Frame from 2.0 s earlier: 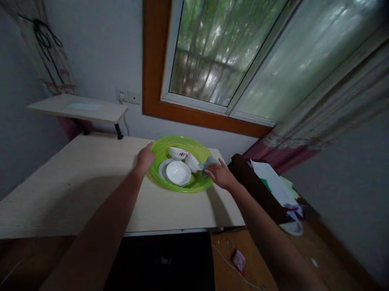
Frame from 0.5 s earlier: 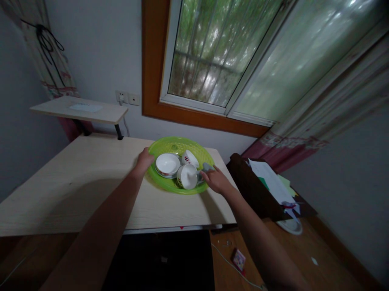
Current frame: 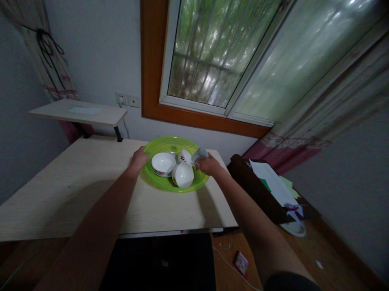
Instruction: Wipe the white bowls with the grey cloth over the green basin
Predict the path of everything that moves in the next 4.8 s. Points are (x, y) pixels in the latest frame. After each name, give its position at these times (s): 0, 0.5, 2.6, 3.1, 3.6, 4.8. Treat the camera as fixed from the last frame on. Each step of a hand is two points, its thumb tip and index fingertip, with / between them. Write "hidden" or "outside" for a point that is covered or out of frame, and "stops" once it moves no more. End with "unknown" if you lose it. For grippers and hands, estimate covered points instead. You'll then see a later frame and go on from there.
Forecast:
grey cloth: (200, 155) (198, 176) (198, 173) (199, 156) (200, 171) (195, 178)
right hand: (195, 164)/(197, 165) (194, 174)/(199, 181) (194, 172)/(199, 179) (196, 166)/(195, 167) (195, 174)/(200, 179) (192, 176)/(199, 183)

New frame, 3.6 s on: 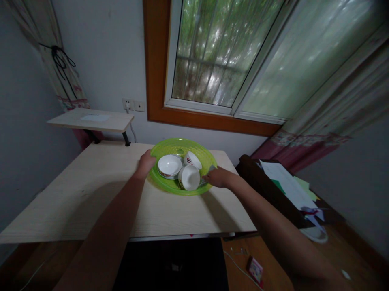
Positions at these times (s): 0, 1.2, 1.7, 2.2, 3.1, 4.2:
grey cloth: (208, 174) (203, 181) (202, 154) (208, 171) (207, 158) (207, 172)
right hand: (203, 177)/(208, 181) (200, 179)/(207, 186) (204, 164)/(199, 162) (200, 179)/(206, 182) (202, 171)/(202, 170) (199, 181)/(205, 185)

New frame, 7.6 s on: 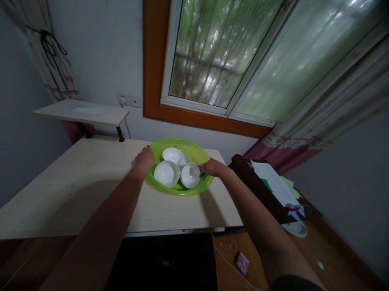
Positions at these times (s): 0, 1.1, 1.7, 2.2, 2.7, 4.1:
grey cloth: hidden (206, 169) (202, 177) (200, 173) (193, 151) (199, 157)
white bowl with red marks: (190, 175) (190, 175) (184, 180) stops

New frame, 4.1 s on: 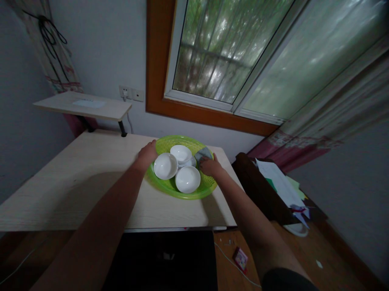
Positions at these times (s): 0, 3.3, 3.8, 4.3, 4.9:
grey cloth: (203, 155) (200, 151) (196, 152) (196, 156) (197, 159)
right hand: (202, 168)/(200, 170) (203, 153)/(201, 153) (197, 160)/(195, 160) stops

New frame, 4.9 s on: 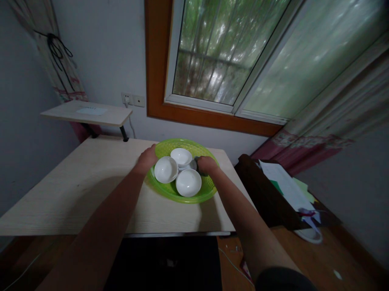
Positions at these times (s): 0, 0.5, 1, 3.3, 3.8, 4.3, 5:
grey cloth: (198, 162) (198, 158) (197, 152) (202, 166) (205, 189) (203, 159) (205, 167)
right hand: (199, 165)/(199, 164) (199, 163)/(199, 162) (199, 161)/(197, 159) (204, 175)/(203, 174) (207, 185)/(210, 189) (209, 168)/(202, 169) (206, 174)/(207, 176)

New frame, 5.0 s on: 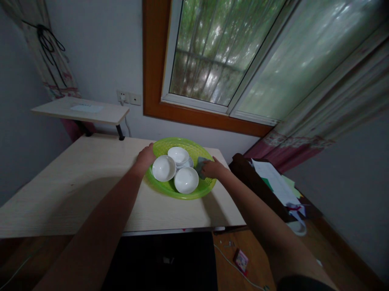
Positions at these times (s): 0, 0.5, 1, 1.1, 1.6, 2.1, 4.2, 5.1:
grey cloth: (202, 166) (199, 161) (193, 147) (197, 150) (206, 159) (193, 144) (193, 182) (203, 172)
white bowl: (177, 156) (177, 156) (177, 156) (177, 156) (177, 156) (177, 156) (186, 157) (188, 158)
white bowl with red marks: (186, 180) (186, 180) (186, 180) (186, 180) (186, 180) (186, 180) (170, 173) (170, 174)
white bowl: (163, 168) (163, 168) (163, 168) (163, 168) (163, 168) (163, 168) (165, 154) (167, 154)
left hand: (156, 155)/(155, 147) (155, 155)/(155, 146) (154, 155)/(154, 145) (154, 155)/(154, 145) (155, 155)/(155, 145) (156, 155)/(154, 145) (152, 157)/(147, 145) (153, 153)/(152, 143)
right hand: (203, 172)/(203, 174) (203, 168)/(200, 169) (199, 158)/(192, 156) (203, 160)/(197, 158) (207, 168)/(204, 170) (196, 158)/(190, 151) (191, 175)/(200, 184) (201, 170)/(205, 174)

